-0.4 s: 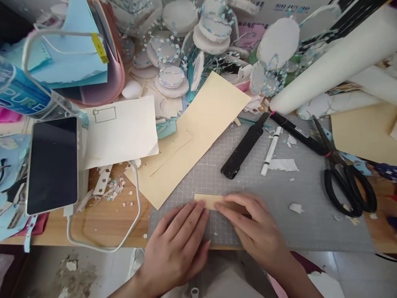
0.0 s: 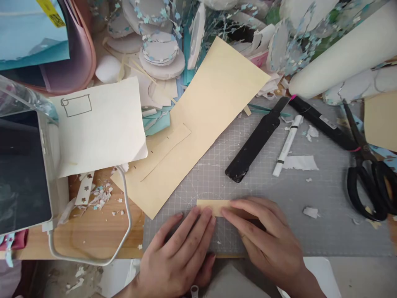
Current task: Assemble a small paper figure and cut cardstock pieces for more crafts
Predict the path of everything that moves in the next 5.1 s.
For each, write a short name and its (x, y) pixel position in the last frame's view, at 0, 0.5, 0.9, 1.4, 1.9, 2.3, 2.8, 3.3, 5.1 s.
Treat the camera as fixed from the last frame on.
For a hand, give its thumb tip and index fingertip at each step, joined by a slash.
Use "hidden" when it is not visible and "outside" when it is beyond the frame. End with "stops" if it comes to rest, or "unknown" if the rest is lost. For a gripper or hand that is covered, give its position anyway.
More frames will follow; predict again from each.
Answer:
black utility knife: (256, 141) (256, 141) (256, 141) (256, 141) (256, 141) (256, 141) (254, 141) outside (264, 257)
cream cardstock strip: (222, 208) (223, 209) (223, 208) (233, 207) stops
left hand: (211, 249)/(215, 222) (209, 248)/(215, 221) (210, 247)/(214, 220) (228, 244)/(223, 209) (229, 240)/(223, 207) (232, 242)/(222, 207) (228, 245)/(222, 208) (229, 249)/(222, 210) (224, 240)/(220, 212)
right hand: (242, 218)/(222, 211) (243, 218)/(223, 211) (242, 217)/(221, 209) (263, 229)/(246, 218) (264, 226)/(247, 216) (265, 227)/(247, 217) (262, 141)/(244, 134) outside (232, 241)/(231, 239)

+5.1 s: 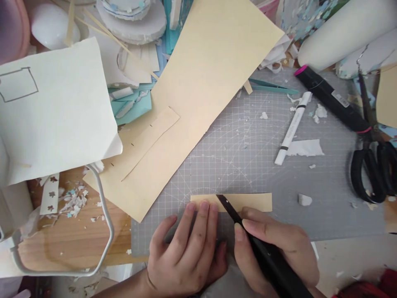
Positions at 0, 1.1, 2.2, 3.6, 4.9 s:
black utility knife: (264, 252) (258, 257) (250, 291) outside (332, 274)
cream cardstock strip: (232, 202) (231, 203) (234, 210) (235, 213) (243, 209)
left hand: (221, 240)/(216, 209) (218, 240)/(217, 208) (216, 254)/(216, 213) (217, 255)/(215, 213) (196, 246)/(212, 220)
right hand: (229, 238)/(228, 236) (234, 231)/(236, 250) (229, 239)/(225, 265) (228, 250)/(222, 271) (284, 231)/(305, 231)

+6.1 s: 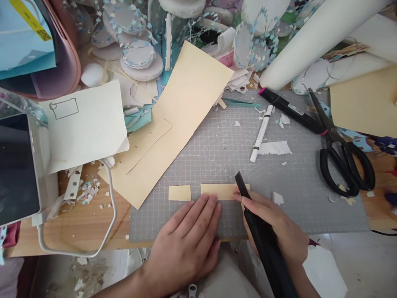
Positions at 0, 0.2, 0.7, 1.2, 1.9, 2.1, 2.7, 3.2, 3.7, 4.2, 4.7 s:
black utility knife: (264, 238) (264, 235) (265, 233) (265, 234) (281, 234) (319, 238) (272, 246) (257, 244) (255, 254) (262, 272) outside
cream cardstock strip: (223, 192) (224, 192) (223, 191) (223, 192) (226, 191) (227, 193) (226, 193) (225, 192) (226, 195) (230, 201) (235, 211)
left hand: (216, 234)/(223, 208) (216, 239)/(222, 212) (214, 231)/(218, 204) (215, 233)/(219, 203) (219, 232)/(220, 200) (224, 234)/(224, 198) (229, 234)/(222, 196) (227, 234)/(221, 195) (230, 238)/(222, 194) (230, 240)/(222, 195) (230, 241)/(224, 198)
right hand: (241, 201)/(225, 192) (245, 208)/(231, 191) (245, 214)/(234, 195) (245, 211)/(234, 194) (253, 210)/(254, 200) (279, 209)/(286, 202) (240, 210)/(244, 210) (229, 209)/(228, 213) (233, 211)/(226, 220) (233, 214)/(230, 228) (245, 239)/(240, 251)

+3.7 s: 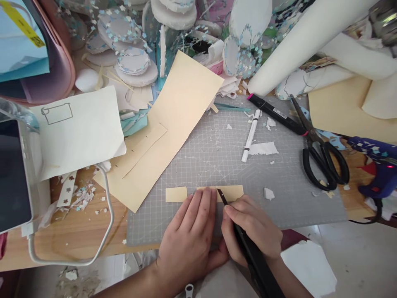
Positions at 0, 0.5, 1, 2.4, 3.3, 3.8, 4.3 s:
black utility knife: (248, 247) (259, 271) outside (289, 141) stops
cream cardstock strip: (220, 194) (222, 195) (224, 197) hidden (271, 183) stops
small cream cardstock pieces: (176, 194) (176, 194) (176, 194) (171, 214) (190, 237) (196, 240) (196, 243)
left hand: (226, 235)/(217, 194) (226, 238)/(217, 195) (226, 239)/(219, 197) (161, 239)/(161, 227) (170, 264)/(183, 246) (186, 259)/(194, 256) (185, 260)/(197, 258)
right hand: (227, 209)/(221, 217) (227, 212)/(225, 225) (239, 235)/(235, 246) (258, 173)/(245, 161) (197, 248)/(198, 234) (256, 228)/(247, 223) (280, 225)/(276, 213)

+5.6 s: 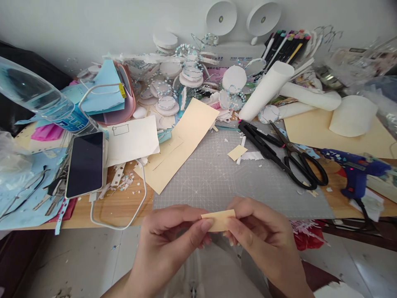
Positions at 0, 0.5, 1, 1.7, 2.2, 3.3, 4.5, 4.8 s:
small cream cardstock pieces: (218, 220) (220, 217) (204, 208) (209, 214) (210, 224) (212, 211) (213, 215) (214, 218)
left hand: (210, 222)/(219, 222) (205, 216)/(214, 211) (202, 212)/(211, 235) (197, 221)/(215, 219) (206, 214)/(201, 235) (205, 212)/(209, 230) (208, 214)/(200, 241) (209, 217)/(201, 243)
right hand: (227, 218)/(233, 235) (229, 218)/(221, 217) (230, 205)/(226, 203) (219, 215)/(217, 217) (227, 214)/(217, 220) (213, 206)/(227, 229) (217, 209)/(227, 231) (216, 210)/(233, 232)

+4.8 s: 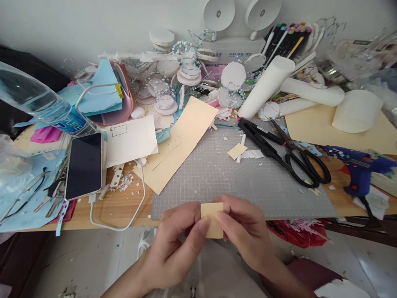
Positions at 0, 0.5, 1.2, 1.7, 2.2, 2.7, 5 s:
small cream cardstock pieces: (212, 219) (214, 221) (214, 224) (214, 222) (210, 217) (194, 199) (191, 193)
left hand: (207, 219)/(199, 245) (210, 221)/(196, 247) (209, 228)/(197, 248) (206, 222)/(203, 250) (202, 214)/(202, 242) (190, 195)/(182, 219) (186, 195)/(180, 225)
right hand: (214, 211)/(231, 233) (218, 214)/(227, 237) (216, 217)/(230, 240) (219, 216)/(226, 241) (214, 211)/(219, 235) (309, 171)/(304, 165) unknown

